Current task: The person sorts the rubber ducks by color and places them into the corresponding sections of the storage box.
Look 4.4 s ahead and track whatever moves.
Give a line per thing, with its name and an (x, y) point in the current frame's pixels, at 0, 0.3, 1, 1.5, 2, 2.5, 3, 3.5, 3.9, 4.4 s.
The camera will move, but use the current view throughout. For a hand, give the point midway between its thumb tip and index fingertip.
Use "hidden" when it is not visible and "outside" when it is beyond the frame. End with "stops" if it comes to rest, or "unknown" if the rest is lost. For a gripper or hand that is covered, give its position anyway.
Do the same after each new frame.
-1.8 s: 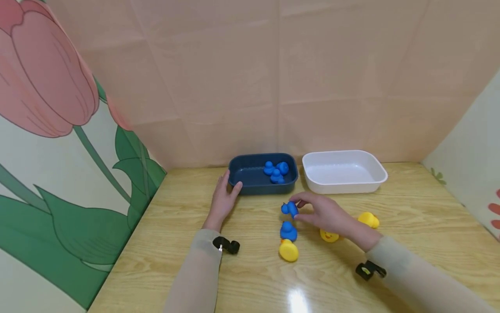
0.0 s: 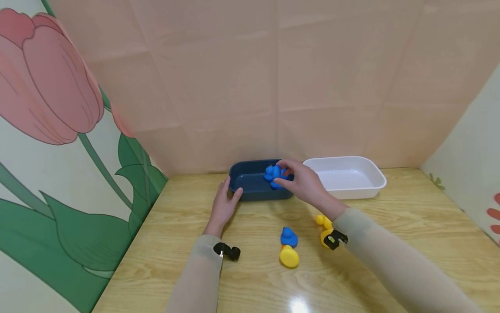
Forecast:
blue rubber duck: (275, 173) (272, 173) (248, 186) stops
right hand: (285, 174) (283, 173) (282, 170) (286, 177) (290, 189) (296, 199) (298, 213) (296, 223) (294, 228) (292, 231)

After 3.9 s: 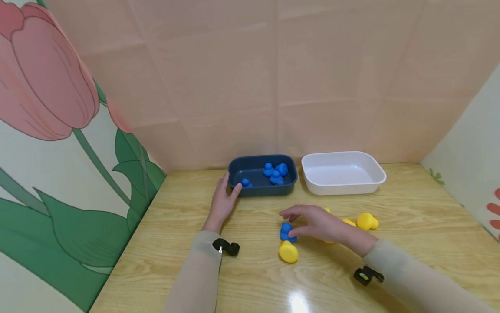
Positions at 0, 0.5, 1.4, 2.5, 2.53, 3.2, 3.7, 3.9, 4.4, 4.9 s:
blue rubber duck: (287, 232) (287, 232) (288, 232) (282, 195) (282, 193) (277, 175) (273, 173) (271, 173) (259, 184) (259, 184)
right hand: (294, 224) (292, 227) (292, 230) (289, 191) (289, 190) (284, 171) (280, 169) (279, 168) (284, 166) (294, 165)

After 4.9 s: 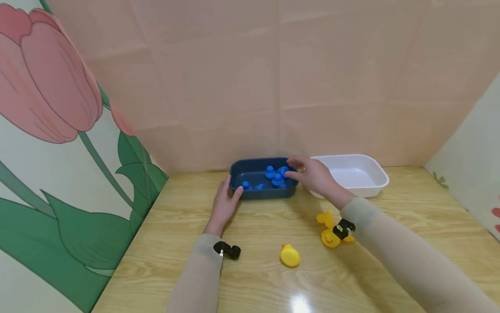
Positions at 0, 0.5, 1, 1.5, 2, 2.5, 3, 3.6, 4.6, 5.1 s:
right hand: (295, 168) (305, 168) (321, 170) (338, 174) (357, 176) (371, 174) (384, 175) (386, 177) (382, 179) (378, 180)

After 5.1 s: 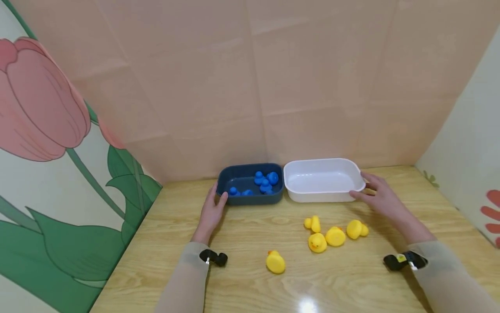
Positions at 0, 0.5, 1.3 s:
left hand: (230, 188) (227, 184) (251, 191)

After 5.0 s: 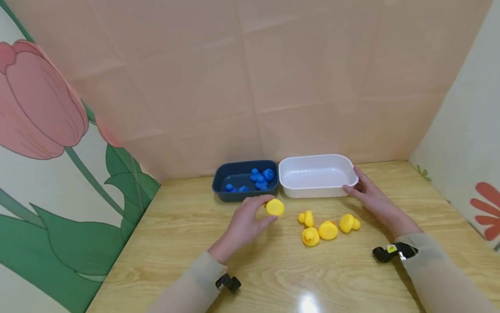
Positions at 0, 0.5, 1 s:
yellow rubber duck: (275, 208) (283, 187) (289, 180)
left hand: (285, 208) (293, 187) (299, 179)

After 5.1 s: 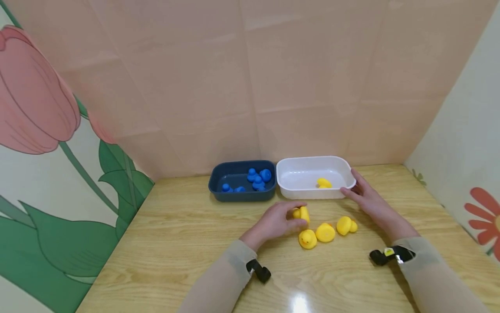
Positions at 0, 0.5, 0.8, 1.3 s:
yellow rubber duck: (302, 214) (298, 199) (298, 190) (297, 179)
left hand: (317, 213) (312, 199) (313, 190) (311, 178)

